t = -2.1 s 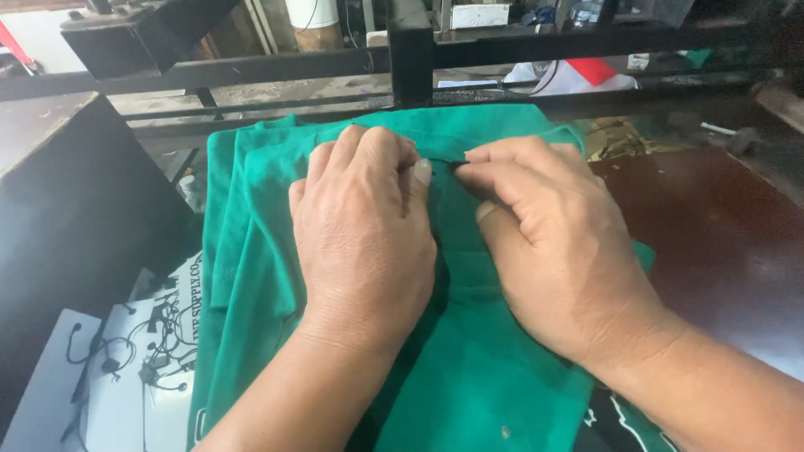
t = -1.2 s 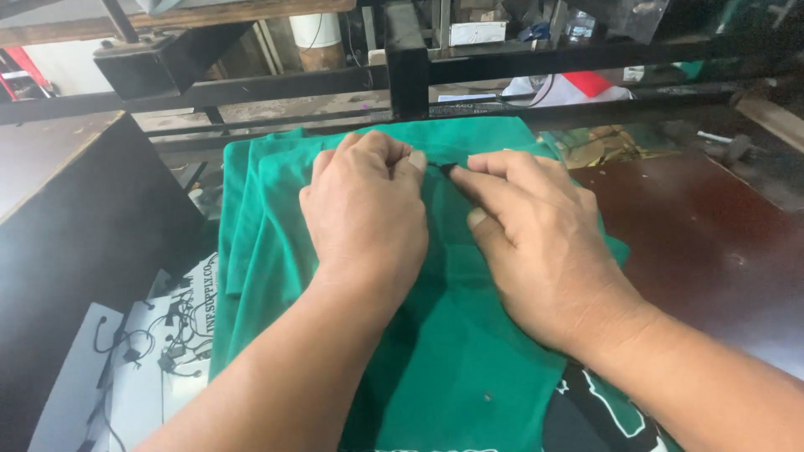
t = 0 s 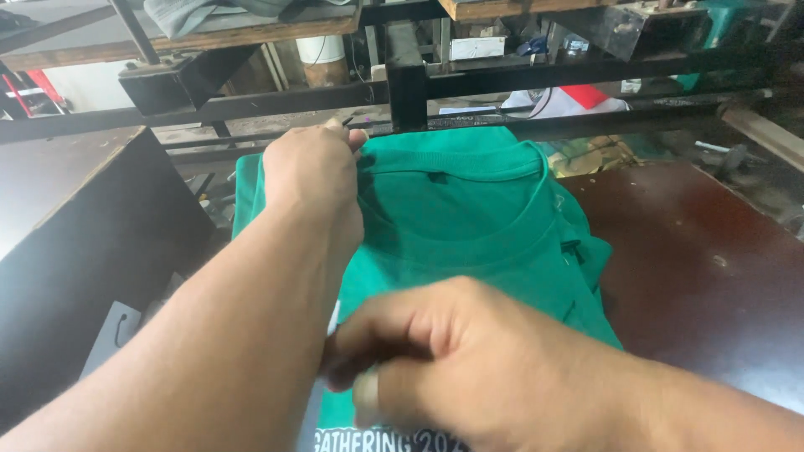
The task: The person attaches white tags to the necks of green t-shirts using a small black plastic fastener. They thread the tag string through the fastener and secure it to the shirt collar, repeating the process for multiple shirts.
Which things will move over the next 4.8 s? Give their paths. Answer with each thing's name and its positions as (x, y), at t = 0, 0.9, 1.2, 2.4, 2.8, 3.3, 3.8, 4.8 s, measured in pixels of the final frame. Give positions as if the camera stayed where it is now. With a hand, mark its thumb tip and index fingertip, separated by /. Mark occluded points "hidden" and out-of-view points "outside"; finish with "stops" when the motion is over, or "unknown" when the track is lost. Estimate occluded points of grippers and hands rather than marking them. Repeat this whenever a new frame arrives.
left hand: (348, 197)/(349, 162) (378, 160)/(377, 173) (410, 177)/(408, 183) (407, 159)/(404, 175) (401, 160)/(398, 175) (390, 164)/(388, 179) (419, 178)/(413, 192) (402, 157)/(402, 174)
right hand: (368, 398)/(321, 388) (447, 228)/(433, 178) (447, 228)/(434, 179) (451, 187)/(447, 178) (445, 174)/(455, 187) (434, 189)/(440, 176) (446, 167)/(450, 168) (447, 183)/(454, 185)

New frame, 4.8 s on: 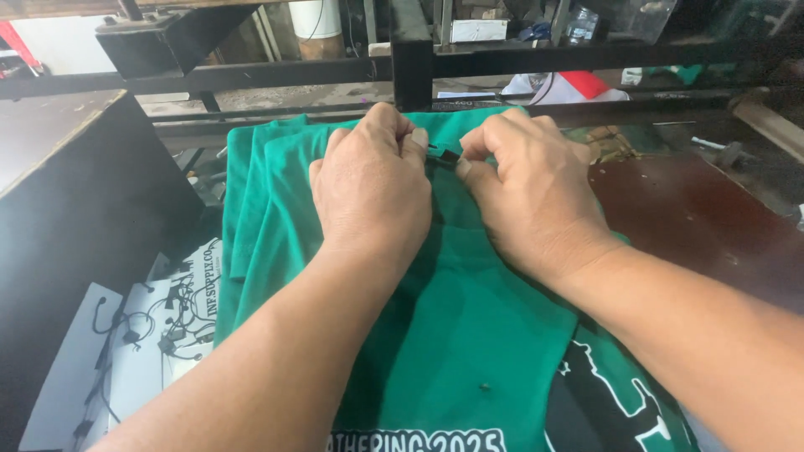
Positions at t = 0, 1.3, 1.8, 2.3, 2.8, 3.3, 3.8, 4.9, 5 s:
left hand: (414, 135)/(413, 153) (416, 141)/(420, 155) (420, 143)/(422, 163) (418, 147)/(418, 163) (426, 146)/(424, 166) (427, 147)/(428, 163) (436, 146)/(440, 160) (428, 166)/(429, 168) (426, 160)/(429, 169)

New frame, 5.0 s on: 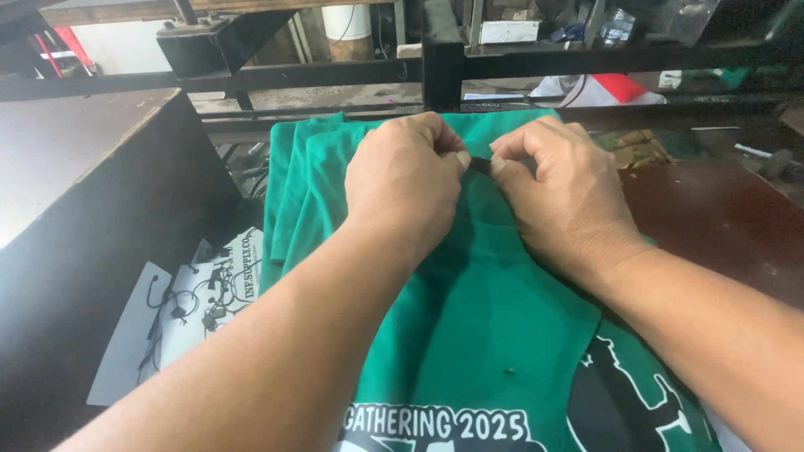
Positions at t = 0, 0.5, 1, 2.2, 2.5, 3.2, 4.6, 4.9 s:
left hand: (457, 158)/(460, 166) (469, 147)/(471, 156) (460, 137)/(470, 144) (463, 120)/(447, 143) (454, 141)/(457, 149) (460, 144)/(457, 152) (471, 133)/(472, 152) (471, 134)/(470, 156)
right hand: (503, 163)/(497, 171) (502, 161)/(496, 163) (501, 165)/(497, 165) (494, 149)/(491, 163) (495, 150)/(492, 161) (492, 152)/(489, 161) (495, 142)/(493, 136) (497, 141)/(504, 157)

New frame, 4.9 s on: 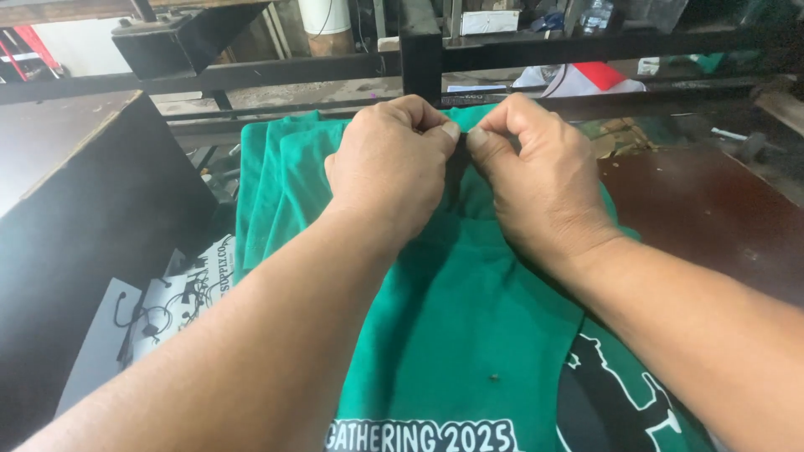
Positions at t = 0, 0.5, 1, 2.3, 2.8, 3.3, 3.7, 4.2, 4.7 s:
green printed t-shirt: (440, 326) (440, 326) (440, 326) (440, 326) (440, 326) (437, 329) (435, 335) (415, 309) (602, 311)
white hang tag with black string: hidden (338, 353) (407, 211) (487, 222) (487, 222) (487, 222) (487, 222) (487, 222) (656, 188)
left hand: (449, 130)/(448, 152) (412, 131)/(435, 127) (370, 131)/(403, 101) outside/(674, 361) outside/(661, 357) (667, 451)/outside (423, 329)/(454, 429) (513, 380)/(492, 446) outside
right hand: (476, 135)/(484, 152) (540, 121)/(530, 127) (664, 153)/(659, 155) (730, 318)/(716, 327) (686, 320)/(654, 324) (689, 323)/(685, 311) (755, 227)/(658, 257) (545, 211)/(534, 145) (745, 152)/(781, 175)

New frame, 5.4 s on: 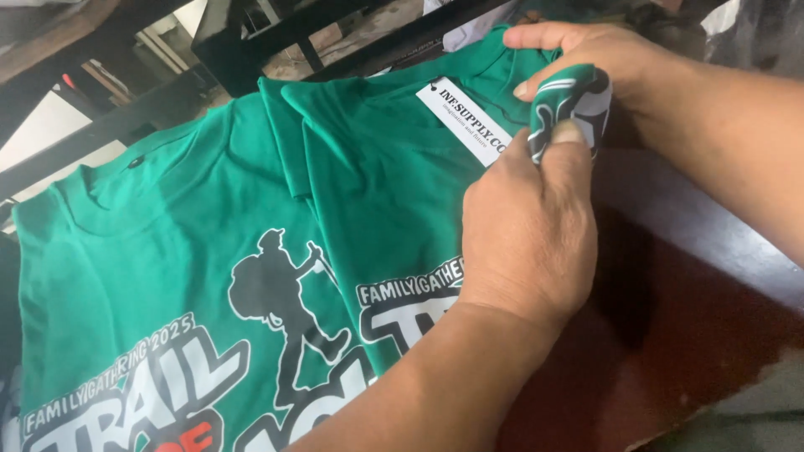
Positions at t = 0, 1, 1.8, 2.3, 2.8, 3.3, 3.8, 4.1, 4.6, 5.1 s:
green printed t-shirt: (440, 213) (527, 211) (541, 177) (545, 183) (513, 186) stops
white hang tag with black string: (466, 121) (510, 133) (513, 102) stops
left hand: (557, 126)/(573, 184) (711, 180)/(667, 168) (628, 208)/(553, 153) (558, 208)/(524, 150) (489, 178)/(465, 151) (496, 160)/(468, 138) (509, 156)/(515, 137) (480, 155)/(513, 141) (229, 209)/(203, 163) (115, 311)/(103, 276)
right hand: (521, 98)/(503, 38) (583, 124)/(548, 66) (580, 117)/(579, 48) (575, 144)/(555, 117) (500, 173)/(491, 143) (503, 171)/(487, 133) (508, 197)/(507, 145) (524, 186)/(531, 161) (454, 183)/(440, 146) (122, 301)/(106, 238)

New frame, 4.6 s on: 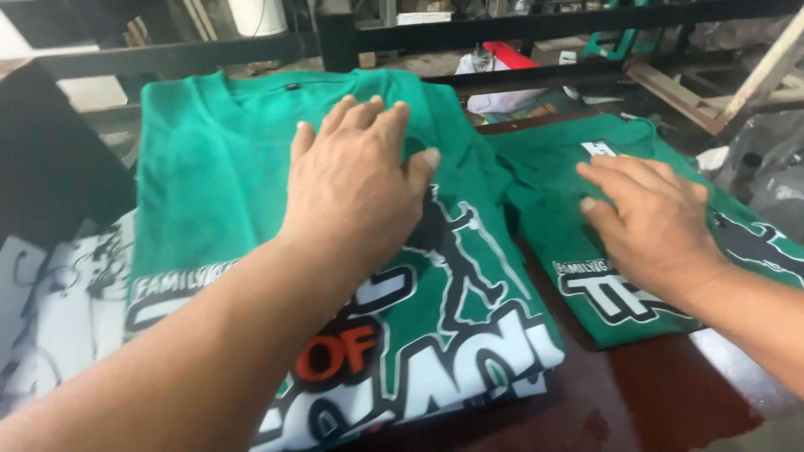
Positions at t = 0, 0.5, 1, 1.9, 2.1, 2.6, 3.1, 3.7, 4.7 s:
white hang tag with black string: hidden hidden hidden hidden hidden hidden (53, 193) outside (28, 132)
left hand: (432, 152)/(401, 109) (289, 207)/(258, 176) (252, 238)/(228, 215) (98, 244)/(81, 216) (129, 244)/(94, 246) (143, 253)/(101, 257) (60, 231)/(82, 254) outside outside/(10, 190)
right hand: (588, 202)/(577, 170) (326, 196)/(321, 137) (290, 209)/(279, 169) unknown

